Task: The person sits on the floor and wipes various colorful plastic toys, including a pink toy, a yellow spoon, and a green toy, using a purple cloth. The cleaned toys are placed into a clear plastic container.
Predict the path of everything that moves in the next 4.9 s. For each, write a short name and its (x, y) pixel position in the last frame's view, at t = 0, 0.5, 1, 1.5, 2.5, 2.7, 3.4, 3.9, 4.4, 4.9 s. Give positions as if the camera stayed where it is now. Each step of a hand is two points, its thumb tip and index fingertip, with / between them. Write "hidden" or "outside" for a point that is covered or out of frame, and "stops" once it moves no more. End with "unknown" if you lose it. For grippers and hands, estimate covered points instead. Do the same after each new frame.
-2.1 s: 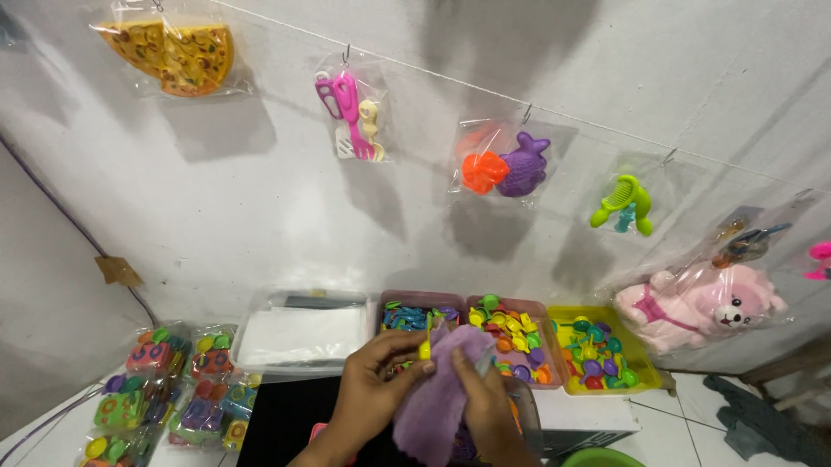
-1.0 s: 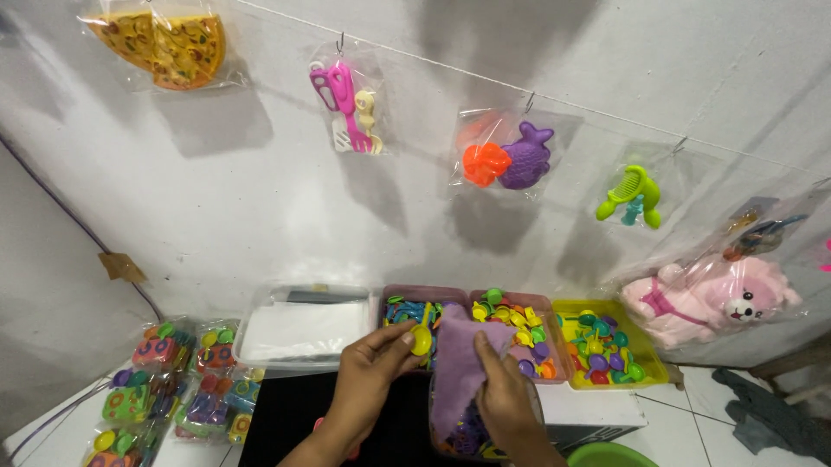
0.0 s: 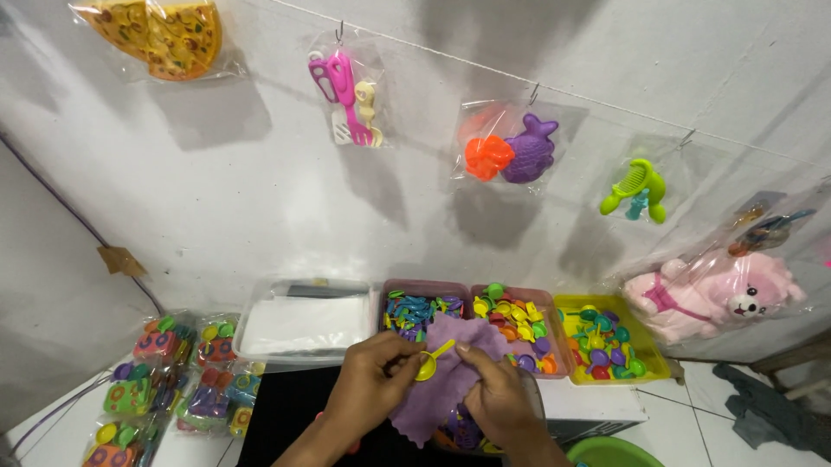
purple cloth: (445, 376) (442, 351) (434, 355) (436, 360) (424, 330) (417, 327) (435, 356) (449, 361) (435, 355) (449, 356)
yellow toy spoon: (427, 365) (419, 344) (413, 350) (418, 357) (426, 340) (430, 342) (419, 355) (431, 347) hidden hidden
left hand: (423, 358)/(429, 353) (418, 340)/(420, 323) (410, 352)/(436, 344) (417, 349)/(438, 348) (429, 354)/(440, 341) (433, 357)/(443, 343) (410, 336)/(425, 332) (440, 360)/(450, 329) (432, 379)/(446, 359) (440, 397)/(441, 365)
right hand: (470, 376)/(459, 347) (462, 383)/(452, 352) (431, 380)/(438, 393) (435, 372)/(430, 368) (434, 356)/(442, 351) (439, 356)/(445, 345) (444, 363)/(448, 345) (452, 349)/(460, 340) (431, 363)/(439, 343) (451, 343)/(447, 341)

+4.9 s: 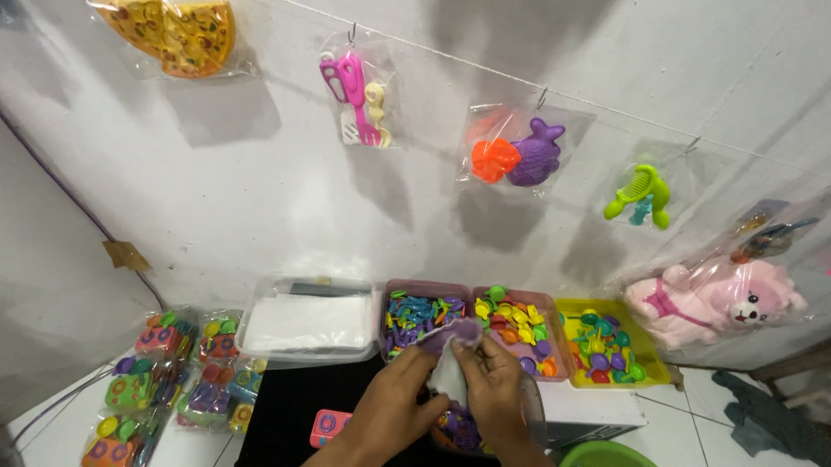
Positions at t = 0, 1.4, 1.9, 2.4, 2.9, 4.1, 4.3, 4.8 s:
purple cloth: (452, 357) (452, 360) (449, 368) (444, 369) (456, 350) (434, 366) (447, 350) (443, 347)
yellow toy spoon: hidden (441, 345) (441, 345) (429, 343) (417, 340) (434, 349) (439, 348) (449, 347)
left hand: (443, 397)/(445, 365) (437, 368)/(439, 326) (419, 381)/(445, 333) (426, 345)/(432, 357) (415, 342)/(427, 330) (429, 364)/(439, 351) (428, 362)/(432, 363) (441, 366)/(439, 369)
right hand: (454, 344)/(450, 342) (447, 372)/(438, 362) (446, 360)/(443, 381) (435, 367)/(433, 352) (478, 372)/(471, 345) (446, 351)/(447, 343) (451, 346)/(454, 351) (450, 347)/(447, 358)

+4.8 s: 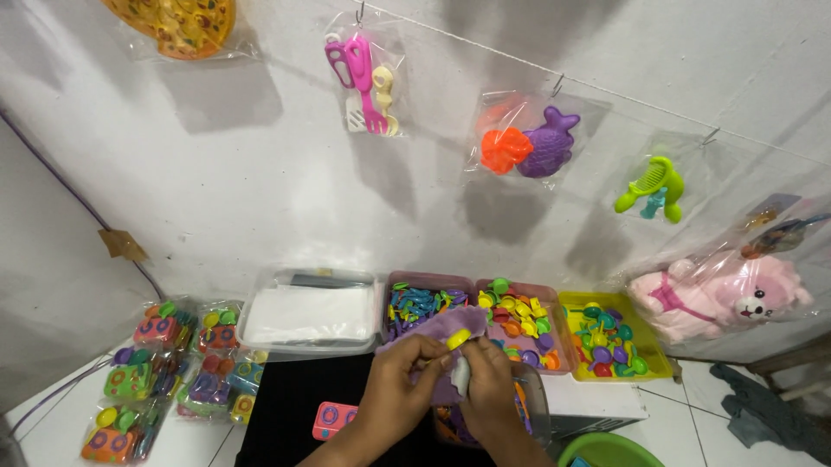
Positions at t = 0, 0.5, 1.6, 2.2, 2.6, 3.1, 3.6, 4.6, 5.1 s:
purple cloth: (448, 340) (454, 343) (566, 345) (625, 363) (613, 373) (605, 376) (601, 374) (564, 333) (438, 312)
yellow toy spoon: (457, 340) (457, 349) (398, 403) (386, 416) stops
small green toy pot: (500, 287) (500, 287) (500, 287) (500, 287) (500, 287) hidden hidden (503, 297) (429, 312)
left hand: (447, 359)/(446, 362) (446, 361)/(441, 367) (384, 386)/(380, 394) (413, 359)/(401, 363) (484, 312)/(490, 301) (501, 296)/(502, 285) (500, 293)/(501, 283) (500, 279)/(505, 294) (425, 299)/(433, 313)
right hand: (455, 340)/(453, 350) (450, 358)/(468, 372) (608, 331)/(588, 330) (666, 348)/(648, 338) (609, 374)/(629, 350) (648, 352)/(626, 341) (648, 349)/(625, 336) (581, 319)/(576, 305) (439, 332)/(437, 316)

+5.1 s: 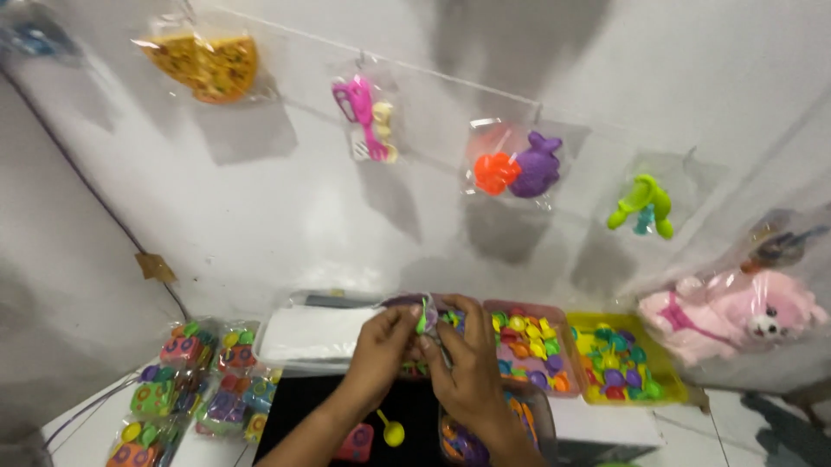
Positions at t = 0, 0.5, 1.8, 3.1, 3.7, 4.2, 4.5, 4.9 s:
purple cloth: (427, 319) (429, 353) (449, 343) (427, 362) (422, 364) (457, 347) (432, 358) (449, 358)
small green toy pot: (422, 322) (418, 334) (408, 328) (413, 349) (413, 332) (412, 318) (427, 332) (435, 350)
left hand: (419, 309)/(426, 323) (419, 346)/(426, 318) (411, 350)/(408, 309) (412, 364)/(427, 326) (419, 347)/(425, 314) (416, 341)/(412, 330) (427, 358)/(428, 349) (438, 371)/(439, 367)
right hand: (428, 337)/(427, 323) (447, 335)/(433, 322) (455, 350)/(441, 368) (435, 345)/(421, 326) (428, 352)/(421, 332) (470, 363)/(475, 338) (440, 351)/(443, 327) (456, 338)/(455, 338)

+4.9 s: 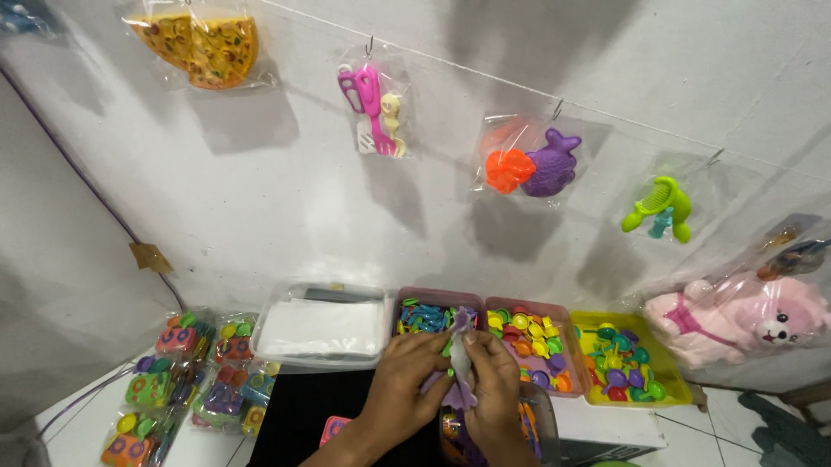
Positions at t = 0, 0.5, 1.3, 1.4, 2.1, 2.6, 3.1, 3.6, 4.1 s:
small green toy pot: (448, 352) (449, 362) (449, 356) (450, 356) (457, 357) (461, 357) (468, 365) (454, 361) (438, 341)
left hand: (451, 374)/(452, 369) (442, 375)/(456, 365) (454, 367)/(460, 359) (450, 364)/(459, 358) (460, 375)/(462, 375) (457, 377)/(464, 370) (456, 377)/(460, 374) (447, 353)/(445, 358) (436, 349)/(435, 346)
right hand: (467, 338)/(466, 338) (461, 345)/(450, 326) (457, 351)/(454, 340) (456, 351)/(458, 340) (471, 342)/(465, 337) (475, 341)/(475, 334) (477, 344)/(457, 326) (471, 343)/(459, 356) (481, 336)/(460, 332)

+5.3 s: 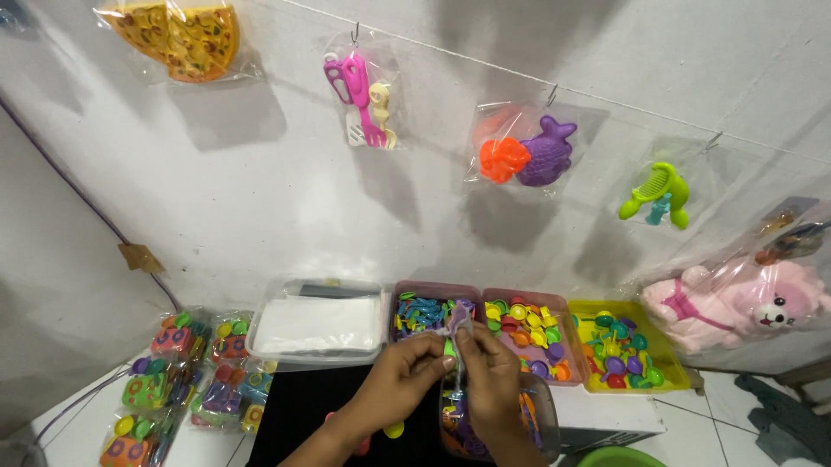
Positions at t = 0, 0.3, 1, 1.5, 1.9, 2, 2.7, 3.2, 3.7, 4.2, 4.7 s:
purple cloth: (457, 337) (449, 340) (467, 340) (463, 343) (466, 361) (468, 346) (461, 362) (455, 359) (439, 362) (433, 361) (538, 327)
small green toy pot: (449, 349) (433, 343) (427, 343) (428, 339) (420, 340) (423, 342) (431, 354) (427, 358) (418, 357) (404, 348) (406, 379)
left hand: (452, 359)/(445, 371) (442, 353)/(442, 350) (434, 360)/(440, 331) (437, 359)/(436, 319) (429, 351)/(433, 326) (435, 356)/(431, 302) (442, 374)/(443, 320) (439, 378)/(442, 317) (420, 372)/(432, 333) (407, 363)/(424, 332) (403, 391)/(400, 380)
right hand: (459, 333)/(447, 328) (458, 343)/(448, 317) (498, 336)/(478, 338) (467, 337)/(449, 346) (494, 345)/(484, 351) (491, 341)/(471, 344) (462, 355)/(470, 305) (461, 359)/(459, 326) (443, 348)/(427, 333) (446, 345)/(423, 347) (582, 319)/(570, 308)

